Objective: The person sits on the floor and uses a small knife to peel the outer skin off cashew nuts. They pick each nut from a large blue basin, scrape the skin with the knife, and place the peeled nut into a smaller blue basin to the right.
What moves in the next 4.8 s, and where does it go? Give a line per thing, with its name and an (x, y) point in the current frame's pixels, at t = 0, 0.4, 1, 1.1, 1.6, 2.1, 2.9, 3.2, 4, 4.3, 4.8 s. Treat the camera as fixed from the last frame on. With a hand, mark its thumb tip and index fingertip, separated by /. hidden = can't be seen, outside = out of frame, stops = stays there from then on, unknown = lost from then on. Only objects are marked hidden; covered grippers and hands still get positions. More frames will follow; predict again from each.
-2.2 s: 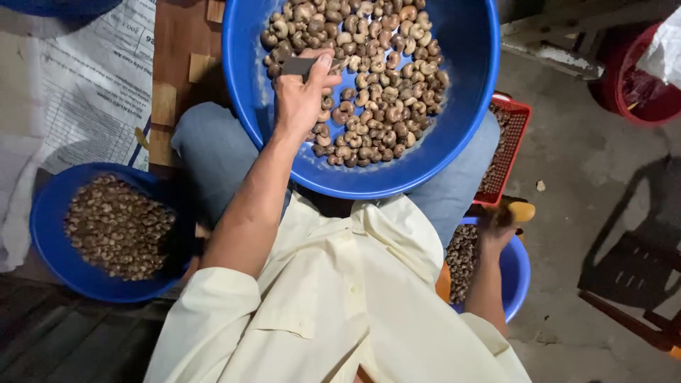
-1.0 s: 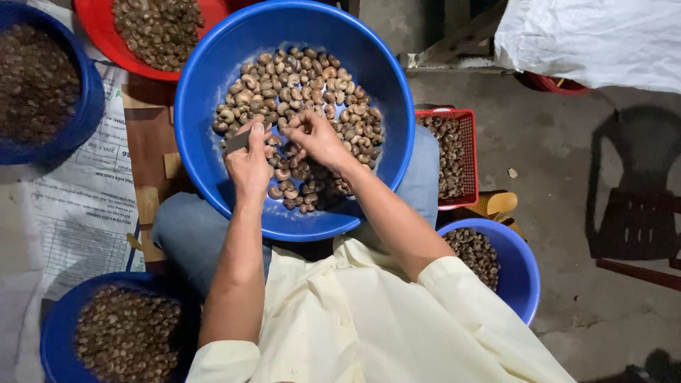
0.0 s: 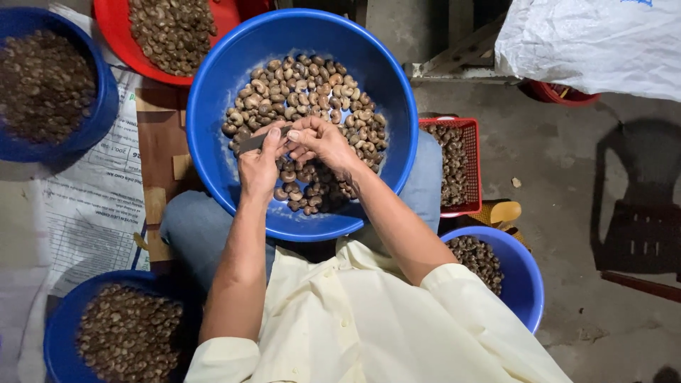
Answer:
small flat knife: (256, 143) (255, 143) (257, 143) (257, 142) (258, 142) (264, 143) (264, 141) (254, 142) (257, 142) (258, 142) (237, 142)
cashew nut: (287, 134) (287, 133) (288, 134) (288, 135) (290, 135) (295, 135) (295, 134) (312, 126) hidden hidden hidden
left hand: (274, 132)/(278, 124) (274, 132)/(280, 124) (276, 133)/(282, 125) (277, 133)/(282, 125) (276, 133)/(281, 126) (283, 133)/(288, 126) (282, 132)/(290, 127) (272, 130)/(280, 123) (274, 131)/(281, 125) (274, 131)/(282, 126) (251, 132)/(258, 122)
right hand: (292, 134)/(293, 127) (292, 132)/(295, 126) (291, 137)/(294, 126) (290, 138)/(293, 128) (294, 139)/(294, 126) (294, 140)/(298, 123) (293, 144)/(299, 127) (306, 136)/(313, 121) (471, 239)/(477, 242) (474, 187)/(482, 180) (350, 311)/(345, 295)

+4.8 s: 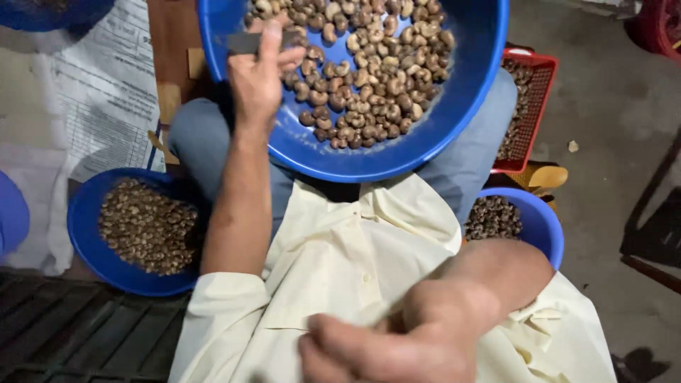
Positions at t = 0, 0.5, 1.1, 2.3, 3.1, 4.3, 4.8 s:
small flat knife: (253, 43) (261, 36) (259, 39) (272, 47) (274, 48) (279, 47) (281, 49)
cashew nut: hidden hidden hidden (319, 37) (321, 40) (325, 46) (325, 49)
left hand: (273, 29)/(283, 16) (279, 24)/(291, 10) (280, 24)/(291, 13) (302, 33)/(308, 25) (303, 34)/(310, 28) (306, 36)/(312, 29) (309, 39)/(314, 33)
right hand: (376, 298)/(374, 281) (375, 39)/(360, 16) (329, 35)/(323, 26) (330, 42)/(325, 25) (329, 49)/(324, 29) (325, 58)/(324, 39) (325, 61)/(329, 33)

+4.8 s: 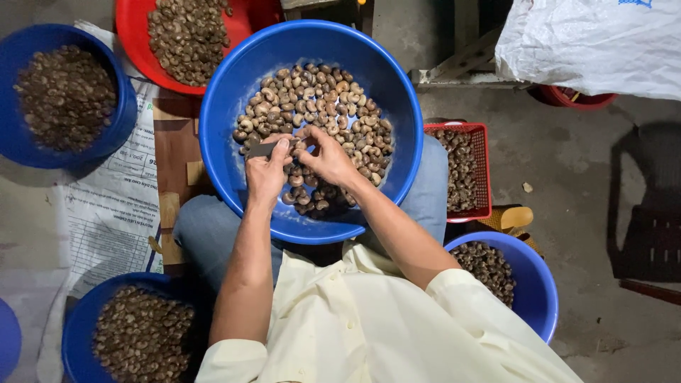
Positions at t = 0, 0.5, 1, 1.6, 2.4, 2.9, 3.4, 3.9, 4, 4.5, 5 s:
cashew nut: (298, 146) (298, 147) (298, 146) (296, 147) (372, 150) hidden hidden hidden hidden hidden hidden
right hand: (299, 153)/(300, 135) (297, 154)/(297, 135) (298, 153)/(298, 135) (294, 157)/(298, 138) (363, 160)/(373, 138) (464, 235)/(470, 235) (494, 221)/(506, 218) (334, 137)/(319, 117) (304, 130)/(304, 117) (295, 147)/(297, 134) (294, 143)/(291, 128)

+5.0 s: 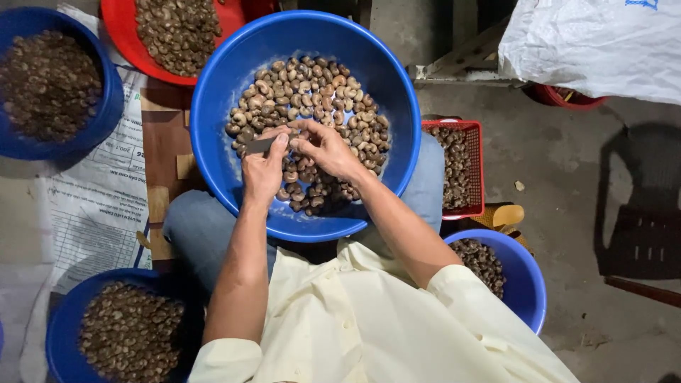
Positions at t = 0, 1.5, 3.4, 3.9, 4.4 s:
cashew nut: (295, 139) (310, 141) hidden hidden hidden
right hand: (295, 143)/(292, 127) (313, 145)/(317, 129) unknown

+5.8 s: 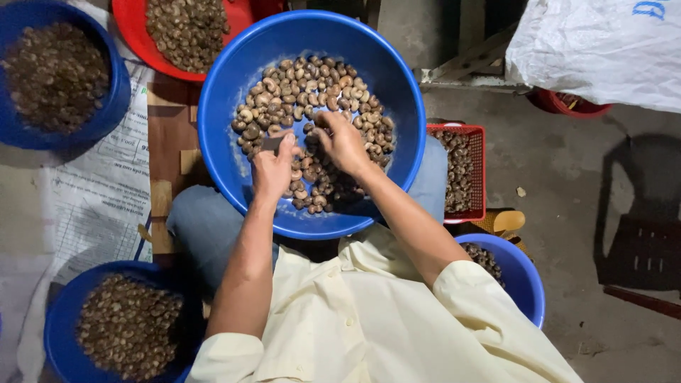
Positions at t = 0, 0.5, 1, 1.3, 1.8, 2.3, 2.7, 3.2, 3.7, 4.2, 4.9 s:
small flat knife: (276, 144) (279, 142) (277, 142) (278, 142) (275, 143) (280, 143) (276, 139) (275, 143) (266, 136) (257, 129) (261, 131)
cashew nut: hidden (309, 137) (305, 136) (307, 134) (307, 134) (312, 132) (308, 130) (400, 141) hidden hidden hidden
left hand: (290, 140)/(292, 135) (296, 133)/(301, 126) (294, 132)/(299, 127) (295, 134)/(301, 129) (297, 135)/(303, 128) (305, 132)/(309, 124) (296, 132)/(302, 124) (294, 136)/(300, 133) (281, 134)/(292, 131) (273, 124)/(280, 119) (276, 124)/(279, 115)
right hand: (315, 134)/(315, 123) (308, 139)/(306, 124) (308, 141)/(307, 127) (307, 141)/(307, 126) (311, 134)/(306, 122) (315, 131)/(306, 124) (315, 131)/(305, 124) (401, 147)/(402, 131) (464, 254)/(467, 250) (402, 137)/(397, 118) (298, 138)/(295, 133)

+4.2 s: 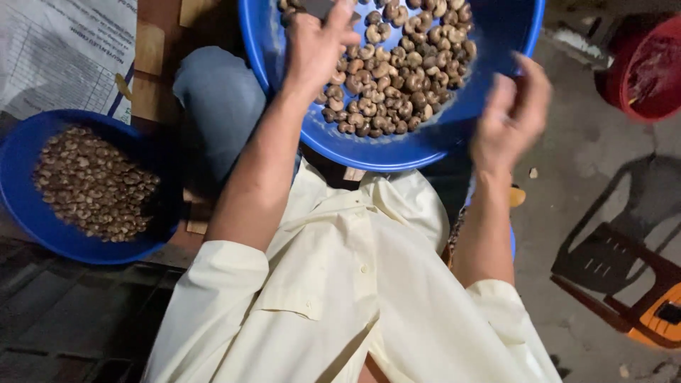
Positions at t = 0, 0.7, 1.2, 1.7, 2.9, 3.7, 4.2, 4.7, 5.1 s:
small flat knife: (319, 6) (325, 12) (334, 15) (337, 18) (329, 17) (325, 19) (322, 15) stops
cashew nut: hidden (356, 36) (371, 23) (374, 22) (369, 26) (365, 28) (365, 23) (368, 17) (368, 25)
left hand: (346, 7)/(352, 4) (349, 10)/outside (358, 11)/(368, 4) (363, 20)/(369, 12) (357, 15)/(363, 10) (353, 16)/(359, 11) stops
right hand: (500, 90)/(515, 63) (363, 41)/(360, 33) (374, 30)/(376, 17) (371, 29)/(379, 18) (365, 31)/(377, 16) (361, 34)/(371, 25) (364, 31)/(370, 16) (380, 19)/(374, 12) (373, 24)/(378, 16)

